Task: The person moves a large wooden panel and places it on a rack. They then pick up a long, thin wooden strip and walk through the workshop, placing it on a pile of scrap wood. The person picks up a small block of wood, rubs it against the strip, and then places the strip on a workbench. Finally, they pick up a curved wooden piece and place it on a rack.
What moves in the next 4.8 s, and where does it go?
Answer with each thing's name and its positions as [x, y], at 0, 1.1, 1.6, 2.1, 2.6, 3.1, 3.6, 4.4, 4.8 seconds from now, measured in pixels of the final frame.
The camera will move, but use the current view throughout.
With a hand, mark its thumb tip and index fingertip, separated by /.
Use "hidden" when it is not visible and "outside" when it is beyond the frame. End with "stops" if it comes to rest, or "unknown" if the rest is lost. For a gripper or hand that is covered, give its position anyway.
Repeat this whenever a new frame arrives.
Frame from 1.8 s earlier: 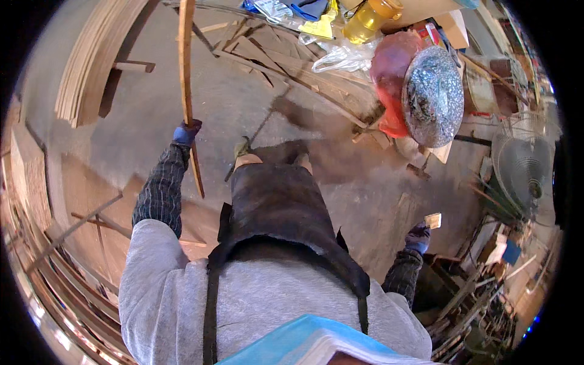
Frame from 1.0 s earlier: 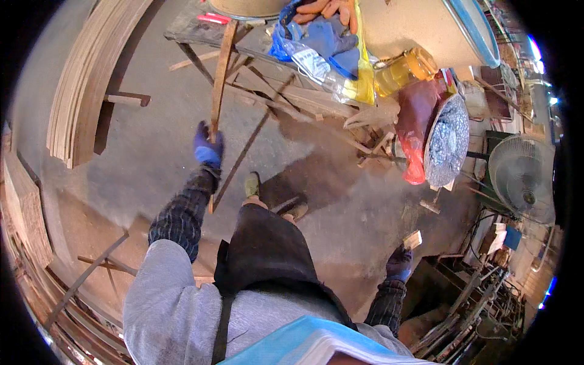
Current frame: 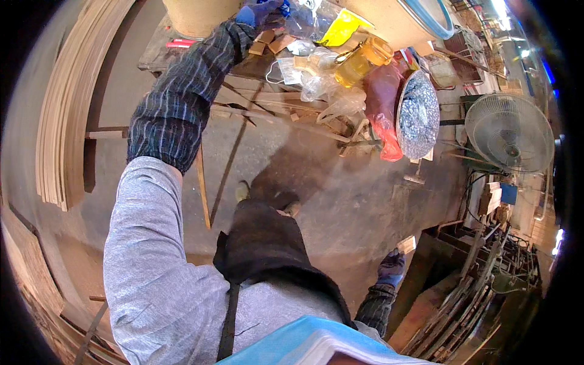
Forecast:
small wooden block with thick white glue: [407, 245] [404, 254] [401, 243] [402, 223] [405, 235] [403, 237] [408, 236] [407, 213] [396, 215]
small flat wooden block: hidden hidden [249, 31] [344, 155] [396, 219] [397, 221] [408, 214] [388, 203] [379, 205]
blue and yellow plastic bag of gloves: [317, 18] [292, 29] [288, 27] stops
left hand: [282, 14]/[281, 11] [274, 37]/[265, 32] [252, 35]/[243, 33] [338, 157]/[342, 151] [391, 219]/[393, 212] [392, 219]/[400, 218] [401, 210]/[409, 208] [382, 203]/[385, 195] [375, 205]/[378, 200]
right hand: [400, 255]/[398, 249] [400, 261]/[398, 256] [398, 253]/[397, 247] [396, 241]/[401, 234] [408, 245]/[412, 237] [408, 247]/[407, 241] [410, 246]/[413, 241] [411, 227]/[416, 214] [403, 224]/[404, 213]

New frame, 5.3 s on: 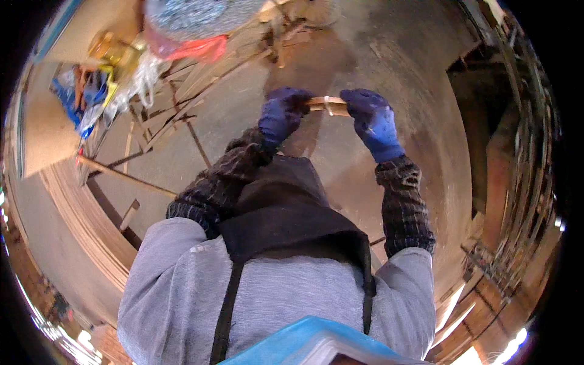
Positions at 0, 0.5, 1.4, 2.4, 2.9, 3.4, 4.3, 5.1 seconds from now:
small wooden block with thick white glue: [337, 107] [410, 106] [469, 111] [493, 153] [471, 228] [469, 256] [459, 281] [458, 272]
small flat wooden block: [316, 104] [383, 94] [449, 99] [483, 137] [499, 188] [498, 204] hidden hidden
left hand: [306, 108]/[310, 98] [373, 95]/[377, 87] [448, 103]/[444, 97] [482, 138]/[482, 135] [498, 188]/[496, 186] [497, 204]/[496, 204] [505, 216]/[503, 215] [507, 213]/[505, 211]
right hand: [357, 112]/[349, 98] [424, 120]/[422, 103] [473, 119]/[476, 114] [491, 164]/[496, 162] [469, 234]/[470, 235] [468, 257]/[467, 258] [458, 280]/[457, 282] [457, 272]/[457, 273]

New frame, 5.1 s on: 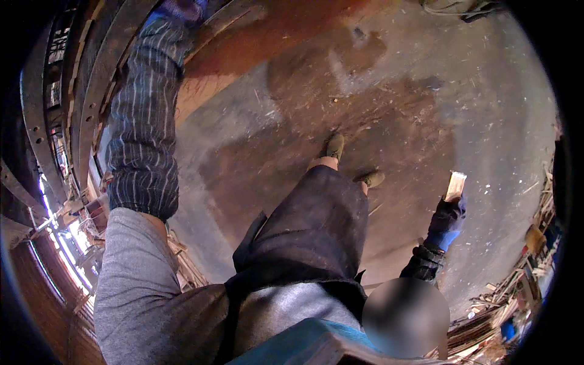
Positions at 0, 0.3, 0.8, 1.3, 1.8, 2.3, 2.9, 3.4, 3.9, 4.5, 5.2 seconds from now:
small wooden block with thick white glue: [455, 186] [463, 195] [482, 223] [496, 254] [506, 272] [480, 308] [502, 309] [485, 327] [482, 337] [460, 349] [477, 342]
small flat wooden block: hidden hidden [277, 12] [529, 170] [546, 143] [546, 236] [548, 235] [531, 279] [524, 287] [502, 311] [489, 327]
left hand: outside outside [282, 27]/[292, 27] [527, 174]/[525, 166] [546, 147]/[545, 142] [546, 237]/[546, 232] [548, 236]/[548, 232] [532, 279]/[532, 276] [523, 288]/[523, 285] [502, 312]/[502, 310] [490, 327]/[491, 325]
right hand: [447, 198]/[457, 192] [453, 208]/[463, 200] [481, 236]/[484, 226] [491, 258]/[493, 255] [504, 275]/[504, 273] [479, 309]/[478, 308] [501, 311]/[501, 310] [485, 329]/[484, 328] [481, 338]/[480, 338] [460, 351]/[458, 350] [476, 344]/[476, 343]

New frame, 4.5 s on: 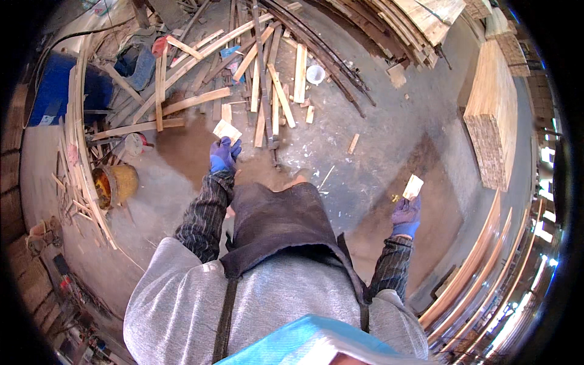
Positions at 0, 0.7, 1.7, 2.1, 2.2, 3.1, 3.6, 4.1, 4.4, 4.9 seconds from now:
small wooden block with thick white glue: [412, 187] [388, 69] [434, 47] [436, 64] [439, 67] [423, 84] [412, 92] [411, 106] [424, 108] [418, 114]
small flat wooden block: [227, 132] [315, 73] [420, 48] [419, 47] [415, 48] [344, 72] [293, 64] hidden hidden hidden
short pale wooden plank: hidden hidden hidden hidden hidden hidden hidden hidden [389, 67] [386, 82]
left hand: [228, 137]/[230, 134] [310, 75]/[306, 73] [414, 49]/[416, 42] [416, 49]/[413, 43] [414, 51]/[409, 48] [342, 72]/[342, 74] [297, 69]/[290, 72] [379, 85]/[372, 77] [387, 77]/[384, 66] [382, 92]/[376, 86]
right hand: [414, 197]/[414, 191] [398, 71]/[392, 65] [441, 50]/[438, 43] [443, 65]/[439, 59] [445, 70]/[442, 63] [431, 85]/[428, 82] [419, 93]/[417, 91] [416, 110]/[413, 110] [428, 114]/[426, 112] [423, 118]/[419, 117]

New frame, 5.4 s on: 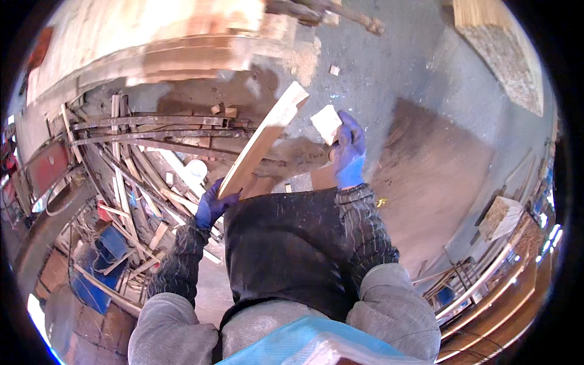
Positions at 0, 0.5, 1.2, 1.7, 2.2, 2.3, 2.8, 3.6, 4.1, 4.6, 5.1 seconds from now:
small wooden block with thick white glue: [327, 124] [223, 118] [144, 115] [121, 207] [96, 235] [117, 235] [94, 207] [71, 257] [45, 275] [91, 303] [63, 258]
short pale wooden plank: [263, 140] [189, 165] [158, 203] [146, 251] [144, 267] [146, 266] [129, 275] [107, 266] [129, 277] [125, 292] [119, 287]
left hand: [238, 197]/[233, 181] [173, 232]/[162, 214] [161, 265]/[145, 251] [160, 292]/[142, 277] [164, 305]/[145, 291] [165, 304]/[146, 289] [165, 320]/[151, 292] [149, 315]/[146, 290] [153, 321]/[164, 300] [154, 329]/[163, 305] [153, 328]/[147, 295]
right hand: [342, 131]/[342, 118] [250, 119]/[249, 97] [169, 93]/[137, 62] [166, 235]/[141, 237] [157, 260]/[124, 264] [169, 257]/[143, 261] [129, 227]/[85, 213] [77, 281]/[55, 245] unknown

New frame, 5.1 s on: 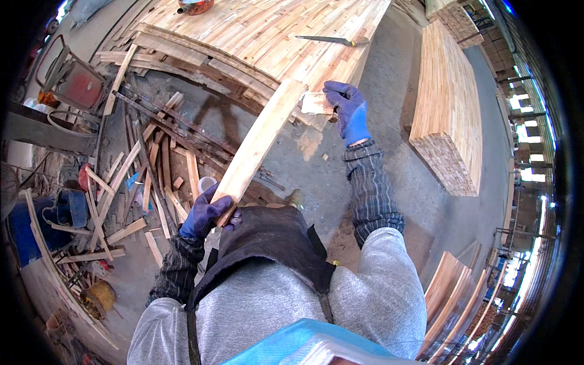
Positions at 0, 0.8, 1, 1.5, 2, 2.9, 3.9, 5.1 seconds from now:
small wooden block with thick white glue: [317, 103] [294, 101] [317, 91] [325, 92] [227, 176] hidden hidden hidden
short pale wooden plank: [259, 144] [258, 142] [271, 144] [300, 156] [235, 252] outside outside outside
left hand: [230, 199]/[228, 183] [236, 196]/[238, 187] [250, 200]/[249, 190] [296, 208]/[291, 200] [255, 289]/[250, 274] outside outside outside
right hand: [331, 94]/[330, 85] [301, 112]/[296, 105] [325, 91]/[324, 84] [333, 91]/[333, 81] [232, 167]/[227, 158] [163, 270]/[164, 267] outside outside

